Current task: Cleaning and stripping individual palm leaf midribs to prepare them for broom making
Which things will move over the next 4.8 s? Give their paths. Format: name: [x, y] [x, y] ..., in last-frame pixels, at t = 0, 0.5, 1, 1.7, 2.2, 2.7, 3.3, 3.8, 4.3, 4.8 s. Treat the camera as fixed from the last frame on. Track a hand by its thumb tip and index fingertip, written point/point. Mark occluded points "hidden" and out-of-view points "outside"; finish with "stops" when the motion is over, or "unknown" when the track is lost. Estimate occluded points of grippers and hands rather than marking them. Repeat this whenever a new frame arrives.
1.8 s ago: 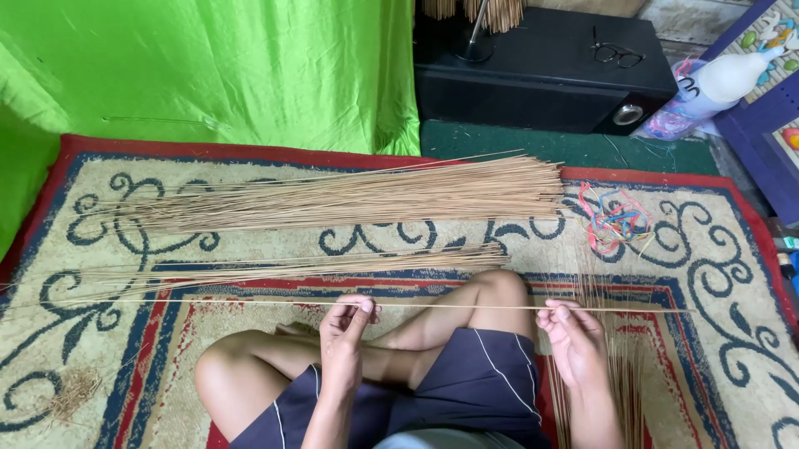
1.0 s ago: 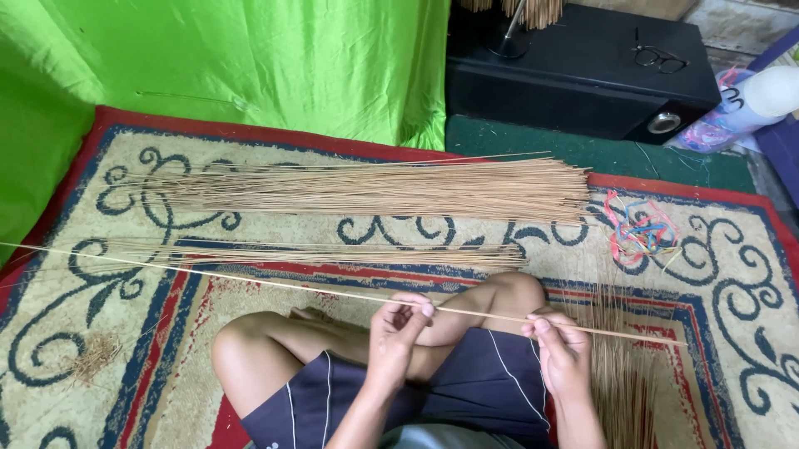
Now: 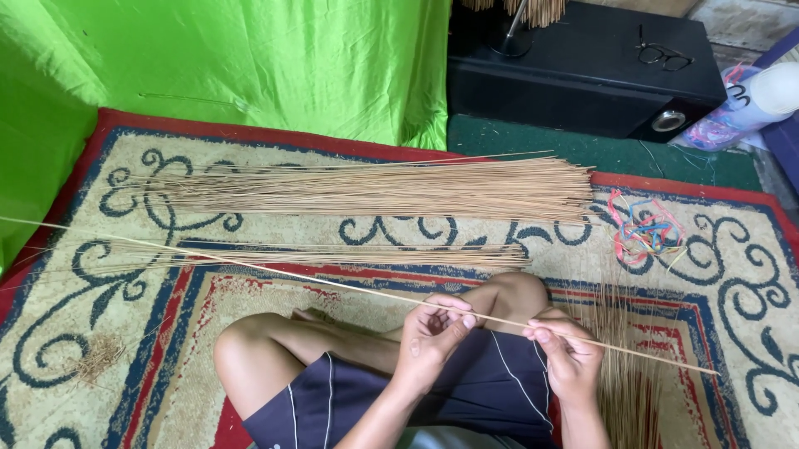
thin tan palm midrib: [372, 292] [376, 288] [380, 290] [378, 302] [393, 295] [386, 299] [383, 294] [368, 292] stops
left hand: [474, 322]/[472, 310] [472, 320]/[472, 309] [461, 324]/[468, 307] [464, 327]/[470, 318] [464, 328]/[475, 316] [462, 322]/[470, 318] [457, 321]/[462, 322] [455, 322]/[459, 321] [417, 310]/[421, 318] [384, 300]/[402, 301]
right hand: [536, 332]/[530, 323] [535, 336]/[531, 328] [533, 334]/[531, 325] [531, 333]/[527, 325] [533, 340]/[530, 330] [531, 341]/[527, 332] [521, 341]/[518, 329] [523, 334]/[516, 322] [514, 340]/[506, 329] [563, 333]/[538, 320]

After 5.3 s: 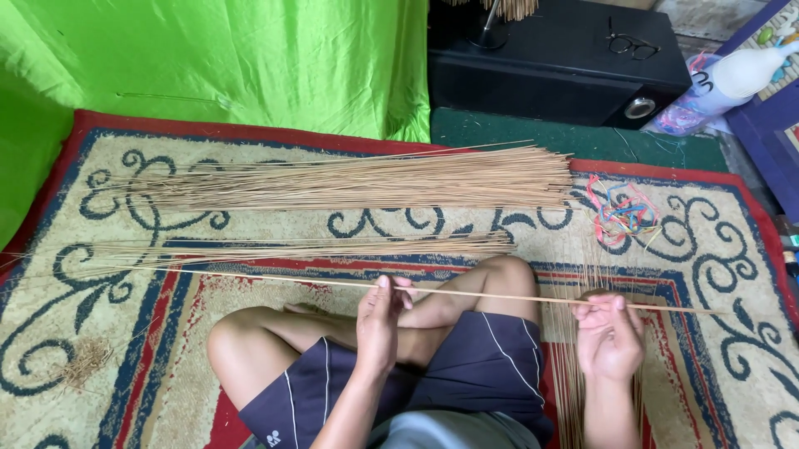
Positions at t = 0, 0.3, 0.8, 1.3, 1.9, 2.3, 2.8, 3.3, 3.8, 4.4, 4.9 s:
thin tan palm midrib: [399, 288] [469, 283] [493, 288] [494, 330] [497, 302] [501, 293] [479, 293] [485, 298] [498, 307] [501, 276] [493, 301]
left hand: [381, 280]/[410, 284] [350, 282]/[365, 265] [325, 276]/[350, 265] [334, 278]/[347, 285] [307, 267]/[321, 268] [318, 256]/[333, 258] [403, 284]/[416, 279] [392, 281]/[413, 285] [371, 271]/[389, 279] [340, 262]/[360, 265] [383, 274]/[409, 290]
right hand: [619, 302]/[602, 299] [714, 307]/[695, 311] [758, 330]/[737, 337] [764, 334]/[741, 346] [774, 326]/[747, 333] [775, 317]/[748, 321] [553, 297]/[533, 298] [571, 300]/[554, 305] [594, 298]/[577, 303] [617, 286]/[597, 286] [539, 294]/[521, 301]

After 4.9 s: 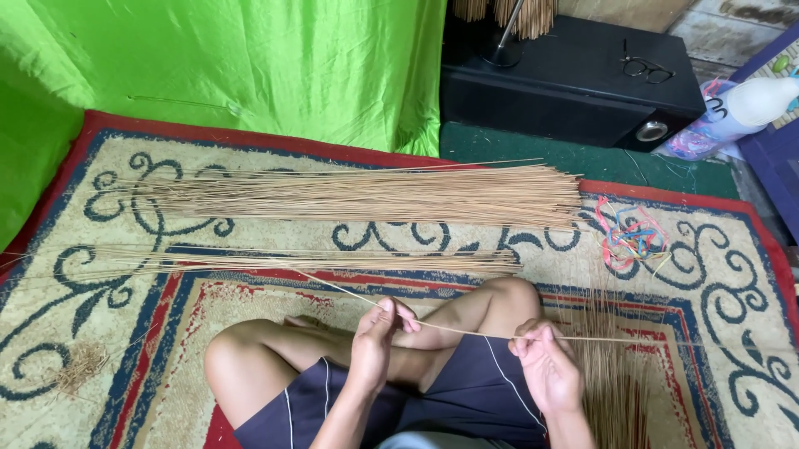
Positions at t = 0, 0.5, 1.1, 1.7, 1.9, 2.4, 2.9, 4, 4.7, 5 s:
thin tan palm midrib: [499, 335] [494, 315] [500, 311] [498, 321] [501, 327] [504, 314] [500, 328] [442, 300] [435, 276] [405, 272]
left hand: [386, 301]/[412, 319] [342, 288]/[365, 294] [333, 283]/[348, 292] [420, 316]/[433, 309] [415, 312]/[431, 312] [379, 296]/[399, 298] [370, 300]/[391, 303] [360, 287]/[375, 288] [356, 267]/[366, 260] [344, 267]/[357, 268]
right hand: [547, 330]/[529, 337] [610, 320]/[584, 320] [622, 315]/[600, 316] [563, 330]/[543, 321] [553, 332]/[531, 327] [602, 329]/[584, 318] [588, 335]/[572, 329] [599, 314]/[580, 311] [566, 286]/[554, 279] [556, 281]/[540, 266]

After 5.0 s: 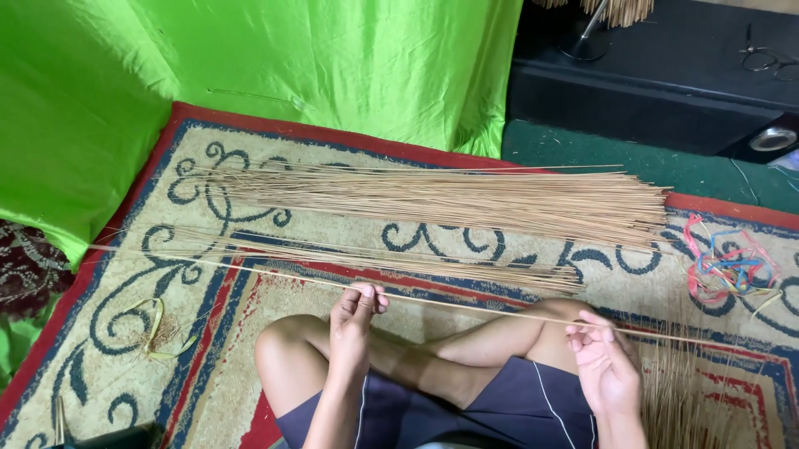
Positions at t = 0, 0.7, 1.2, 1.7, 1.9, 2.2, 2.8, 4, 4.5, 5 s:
thin tan palm midrib: [431, 302] [392, 309] [373, 306] [374, 306] [367, 301] [363, 301] [361, 307] [348, 299] [358, 244] [365, 229]
left hand: [368, 290]/[381, 293] [397, 307]/[406, 309] [413, 315]/[421, 311] [411, 316]/[421, 317] [397, 306]/[409, 305] [406, 308]/[414, 307] [437, 325]/[441, 322] [428, 320]/[433, 316] [384, 253]/[393, 256] [393, 226]/[400, 226]
right hand: [602, 332]/[585, 312] [584, 345]/[564, 335] [606, 354]/[587, 346] [608, 358]/[585, 348] [645, 357]/[609, 347] [641, 359]/[606, 350] [604, 352]/[576, 345] [593, 345]/[573, 340] [595, 282]/[585, 279] [575, 253]/[568, 252]

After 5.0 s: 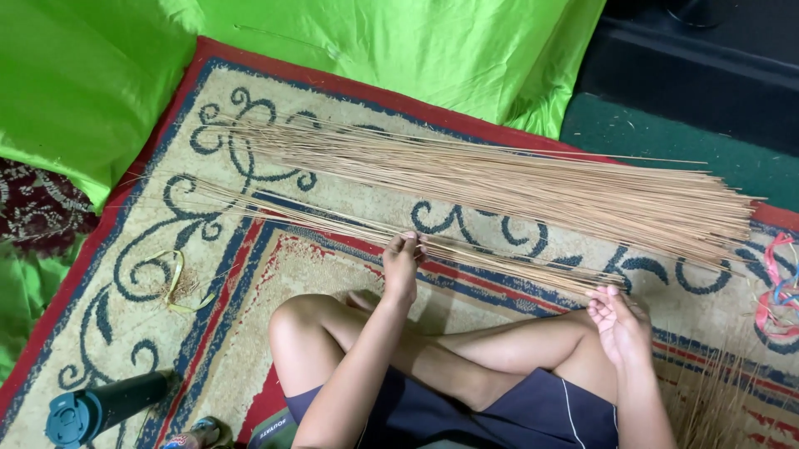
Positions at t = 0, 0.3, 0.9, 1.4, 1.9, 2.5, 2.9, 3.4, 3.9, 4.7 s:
thin tan palm midrib: [381, 233] [392, 227] [397, 224] [395, 227] hidden hidden hidden hidden hidden hidden
thin tan palm midrib: hidden hidden hidden hidden hidden [476, 196] [473, 199] [473, 211] [442, 314] [514, 377]
left hand: [411, 235]/[419, 236] [422, 231]/[428, 231] [441, 234]/[442, 241] [443, 240]/[445, 249] [451, 209]/[450, 213] [452, 205]/[445, 201] [439, 201]/[439, 200] [505, 219]/[518, 220] [398, 290]/[409, 297] [426, 345]/[438, 341]
right hand: [613, 291]/[604, 288] [633, 275]/[631, 272] [624, 273]/[620, 264] [628, 274]/[623, 274] [611, 254]/[610, 250] [603, 238]/[602, 235] [614, 235]/[613, 232] [658, 333]/[661, 323] [659, 404]/[656, 401] outside/[635, 394]

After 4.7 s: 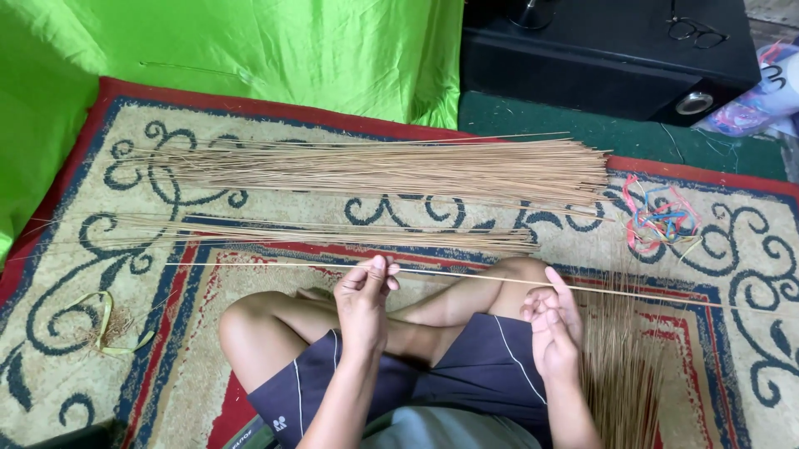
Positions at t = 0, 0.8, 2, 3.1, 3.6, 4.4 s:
thin tan palm midrib: [456, 274] [499, 290] [463, 284] [385, 283] [374, 277] [328, 265]
left hand: [378, 262]/[388, 258] [380, 272]/[396, 274] [376, 269]/[386, 265] [414, 285]/[426, 288] [418, 285]/[430, 284] [386, 278]/[396, 280]
right hand: [550, 311]/[548, 269] [589, 301]/[578, 294] [569, 298]/[550, 293] [540, 306]/[523, 301] [523, 306]/[504, 292] [538, 301]/[523, 297]

